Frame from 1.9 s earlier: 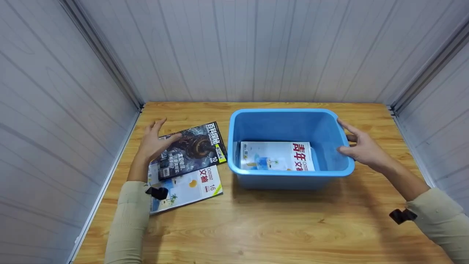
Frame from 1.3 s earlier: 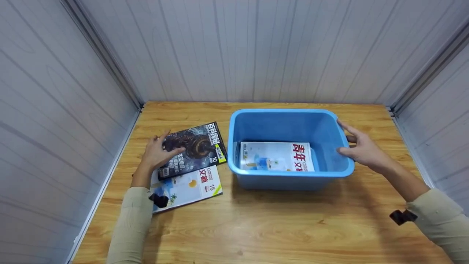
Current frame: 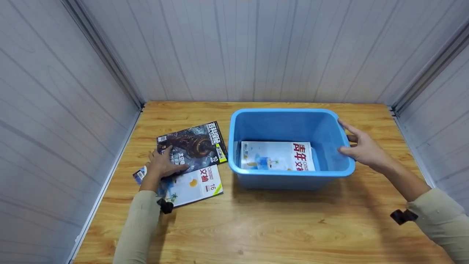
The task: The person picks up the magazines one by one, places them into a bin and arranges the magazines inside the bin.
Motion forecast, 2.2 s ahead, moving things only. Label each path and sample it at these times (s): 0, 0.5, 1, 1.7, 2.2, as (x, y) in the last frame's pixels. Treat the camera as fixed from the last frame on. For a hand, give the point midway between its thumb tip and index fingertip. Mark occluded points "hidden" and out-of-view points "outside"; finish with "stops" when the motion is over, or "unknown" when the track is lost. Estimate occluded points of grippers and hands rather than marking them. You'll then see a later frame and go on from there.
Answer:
left hand: (176, 154) (176, 154) (176, 154) (169, 150) (165, 147)

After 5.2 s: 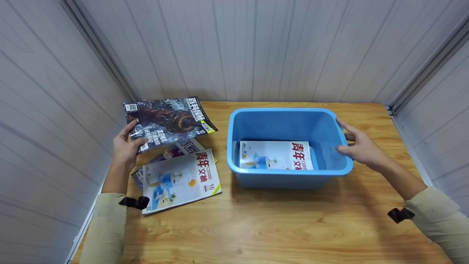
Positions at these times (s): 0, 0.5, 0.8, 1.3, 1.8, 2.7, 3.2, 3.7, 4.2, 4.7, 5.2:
right hand: (333, 132) (319, 157) (312, 161) (292, 150) (276, 138) (247, 122) (236, 118) (224, 111) (216, 106) (211, 100) (211, 100)

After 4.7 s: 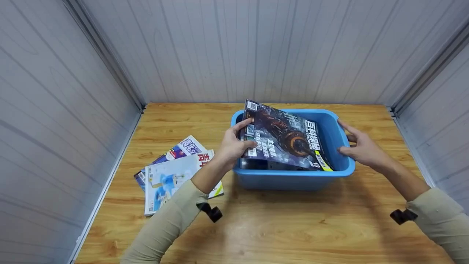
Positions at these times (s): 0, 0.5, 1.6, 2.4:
dark-covered magazine: (284, 139) (287, 140) (282, 146) (279, 148)
left hand: (252, 130) (257, 127) (265, 139) (258, 144)

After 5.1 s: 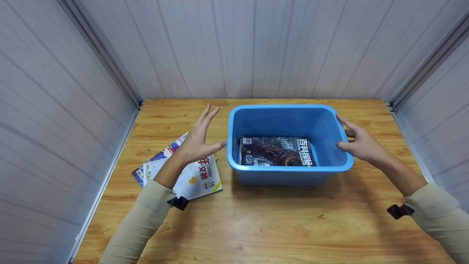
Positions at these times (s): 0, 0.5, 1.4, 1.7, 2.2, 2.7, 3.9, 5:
left hand: (221, 124) (201, 132) (174, 138) (165, 143) (154, 148) (151, 157) (160, 173) (161, 172)

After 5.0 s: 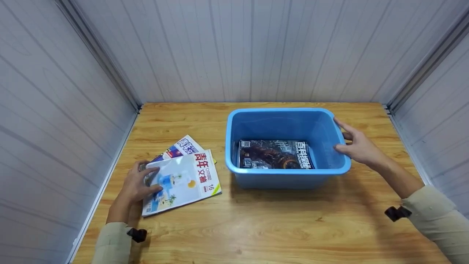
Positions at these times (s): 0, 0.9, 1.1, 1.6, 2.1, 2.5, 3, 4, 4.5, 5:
white magazine with red title: (181, 182) (183, 180) (185, 179) (186, 175) (187, 171) (185, 164) (184, 163) (172, 139) (170, 130) (172, 122)
left hand: (159, 176) (157, 170) (157, 166) (156, 168) (158, 165) (157, 163) (155, 161) (141, 142) (139, 136) (140, 129)

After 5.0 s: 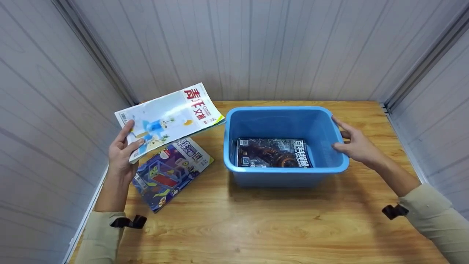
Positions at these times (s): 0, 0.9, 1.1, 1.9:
white magazine with red title: (169, 120) (194, 116) (201, 115) (212, 114)
left hand: (137, 128) (158, 119) (165, 118) (175, 116)
right hand: (330, 129) (329, 129) (329, 129) (314, 126)

